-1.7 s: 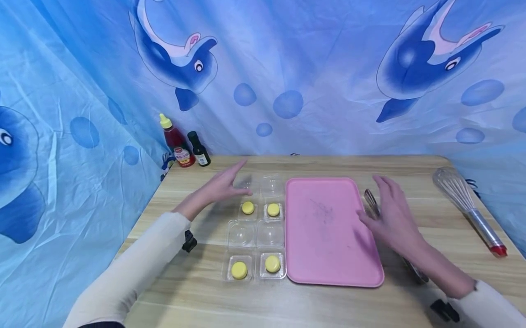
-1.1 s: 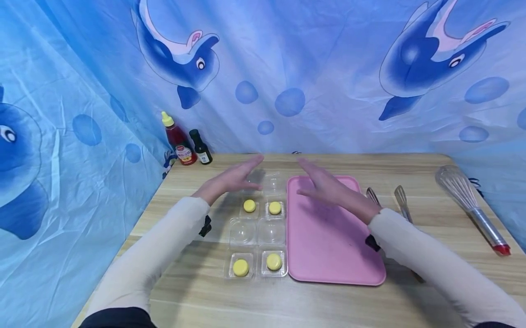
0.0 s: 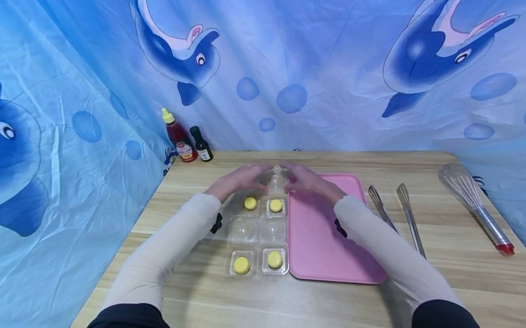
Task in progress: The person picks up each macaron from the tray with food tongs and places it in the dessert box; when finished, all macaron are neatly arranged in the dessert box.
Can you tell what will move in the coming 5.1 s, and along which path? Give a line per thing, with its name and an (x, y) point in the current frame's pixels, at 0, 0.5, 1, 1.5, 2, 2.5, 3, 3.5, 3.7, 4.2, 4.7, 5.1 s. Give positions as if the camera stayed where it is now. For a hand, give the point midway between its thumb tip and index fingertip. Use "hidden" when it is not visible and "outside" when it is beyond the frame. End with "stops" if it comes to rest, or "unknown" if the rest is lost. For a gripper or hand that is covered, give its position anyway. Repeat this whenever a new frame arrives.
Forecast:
clear plastic dome lid: (276, 180) (276, 180) (276, 177) (276, 174) (275, 174) (275, 177) (275, 182) (275, 192) (275, 198) stops
left hand: (266, 178) (267, 179) (269, 174) (268, 172) (264, 170) (263, 172) (265, 180) (265, 193) (265, 198) stops
right hand: (277, 177) (277, 176) (278, 170) (282, 166) (283, 169) (283, 178) (283, 183) (274, 192) (276, 197) (275, 203) stops

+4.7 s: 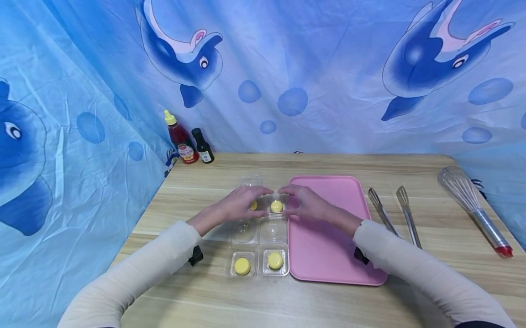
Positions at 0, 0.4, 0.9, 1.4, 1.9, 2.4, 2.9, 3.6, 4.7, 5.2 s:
left hand: (266, 204) (266, 203) (266, 204) (266, 204) (266, 203) (260, 191) (236, 170) (234, 182) (238, 176) (239, 174)
right hand: (276, 204) (276, 203) (277, 203) (277, 205) (275, 205) (276, 196) (269, 179) (258, 179) (254, 174) (257, 169)

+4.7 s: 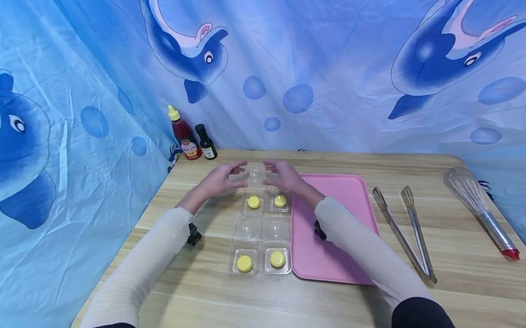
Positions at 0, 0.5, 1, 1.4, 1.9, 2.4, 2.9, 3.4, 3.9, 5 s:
clear plastic dome lid: (255, 176) (255, 173) (256, 174) (257, 177) (255, 182) (254, 187) (254, 198) stops
left hand: (242, 173) (242, 172) (245, 175) (245, 172) (245, 181) (244, 187) (242, 196) (242, 201) (243, 202) (247, 196)
right hand: (258, 172) (261, 167) (262, 174) (265, 179) (255, 185) (253, 188) (253, 197) (253, 201) (253, 203) (265, 196)

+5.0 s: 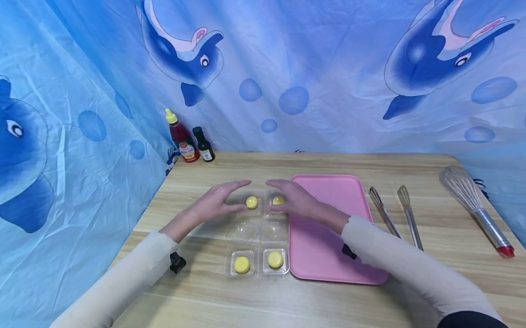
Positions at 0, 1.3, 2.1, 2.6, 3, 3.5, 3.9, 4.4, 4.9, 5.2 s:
clear plastic dome lid: (274, 230) (274, 229) (274, 224) (275, 219) (276, 219) (277, 220) (276, 230) (274, 257) stops
left hand: (244, 197) (259, 229) (261, 222) (262, 220) (265, 221) (266, 219) (266, 231) (264, 257) (263, 264) (264, 265)
right hand: (262, 197) (281, 229) (281, 224) (283, 213) (288, 220) (287, 224) (274, 231) (274, 257) (272, 266) (272, 267)

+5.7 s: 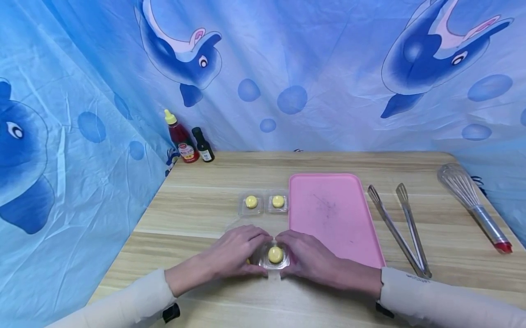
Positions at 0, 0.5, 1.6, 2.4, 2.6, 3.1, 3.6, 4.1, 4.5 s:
clear plastic dome lid: hidden hidden (241, 230) (241, 229) (240, 228) (241, 223) (245, 217) (244, 218) (240, 227)
left hand: (266, 259) (265, 253) (224, 222) (227, 228) (226, 228) (227, 220) (230, 215) (232, 220) (230, 227)
right hand: (272, 262) (273, 255) (248, 228) (247, 230) (245, 230) (249, 219) (254, 216) (251, 219) (242, 227)

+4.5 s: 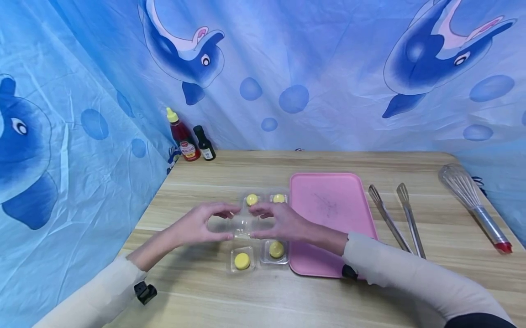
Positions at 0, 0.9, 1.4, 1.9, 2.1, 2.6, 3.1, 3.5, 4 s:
clear plastic dome lid: (242, 225) (241, 254) (241, 258) (242, 252) (243, 248) stops
clear dessert box base with yellow macaron: (242, 261) (242, 261) (242, 261) (242, 254) (243, 250) stops
left hand: (232, 225) (231, 258) (231, 261) (232, 253) (234, 248) stops
right hand: (243, 225) (242, 256) (242, 260) (242, 254) (244, 251) stops

